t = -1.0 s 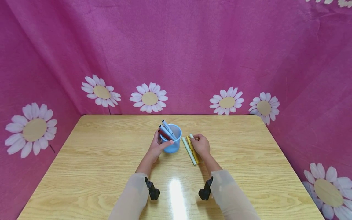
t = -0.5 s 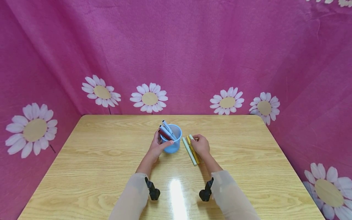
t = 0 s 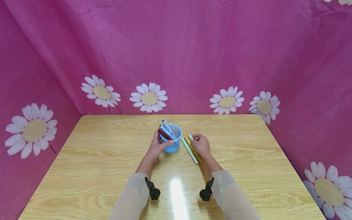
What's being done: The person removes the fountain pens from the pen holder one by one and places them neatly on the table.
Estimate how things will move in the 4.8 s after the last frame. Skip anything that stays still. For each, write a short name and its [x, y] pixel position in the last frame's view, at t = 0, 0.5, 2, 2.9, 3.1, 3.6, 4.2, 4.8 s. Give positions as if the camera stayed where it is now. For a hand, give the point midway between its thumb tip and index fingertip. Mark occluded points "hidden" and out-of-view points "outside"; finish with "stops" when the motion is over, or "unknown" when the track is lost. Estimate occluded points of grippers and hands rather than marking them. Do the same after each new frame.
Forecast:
right hand: [193, 137] [194, 137] [187, 123] [173, 121] [171, 121] [167, 122] stops

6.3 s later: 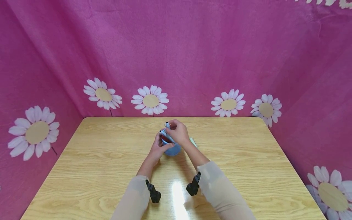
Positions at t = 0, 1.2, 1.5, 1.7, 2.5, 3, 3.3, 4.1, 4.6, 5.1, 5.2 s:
light blue fountain pen: [169, 131] [176, 122] [179, 122] [181, 122] [189, 125] [194, 127] [197, 130] [206, 139] [209, 144] stops
right hand: [170, 125] [180, 112] [182, 111] [185, 111] [192, 112] [197, 113] [199, 116] [206, 125] [208, 130] stops

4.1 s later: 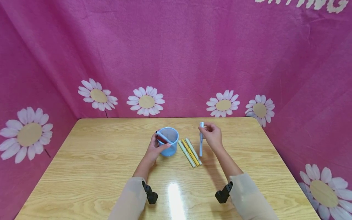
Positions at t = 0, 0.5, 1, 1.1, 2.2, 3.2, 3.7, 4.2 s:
light blue fountain pen: [201, 139] [204, 144] [206, 147] [205, 147] [200, 151] stops
right hand: [201, 125] [204, 130] [204, 133] [203, 133] [197, 136] [196, 139] stops

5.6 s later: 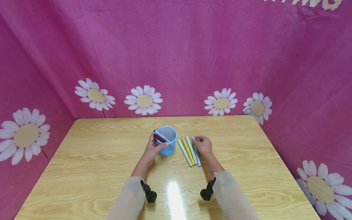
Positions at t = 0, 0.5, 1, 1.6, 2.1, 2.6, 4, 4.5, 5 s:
right hand: [195, 138] [195, 135] [191, 130] [182, 128] [175, 127] [167, 131] [159, 136] stops

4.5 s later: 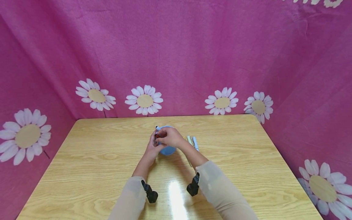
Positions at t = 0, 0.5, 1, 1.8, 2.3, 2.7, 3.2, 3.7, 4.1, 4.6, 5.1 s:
dark red fountain pen: [160, 136] [161, 135] [165, 135] [172, 127] [177, 124] [180, 123] [186, 125] [191, 127] [196, 130] [202, 133] [206, 136]
right hand: [160, 137] [160, 134] [163, 129] [175, 115] [180, 111] [184, 110] [188, 112] [193, 114] [197, 116] [203, 119] [206, 122]

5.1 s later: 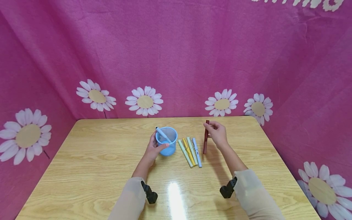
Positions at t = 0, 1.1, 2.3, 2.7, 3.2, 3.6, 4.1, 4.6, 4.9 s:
dark red fountain pen: [206, 137] [208, 147] [204, 150] [203, 150] stops
right hand: [206, 123] [207, 133] [202, 135] [201, 136] [200, 137] [200, 137] [199, 137] [201, 137] [201, 135]

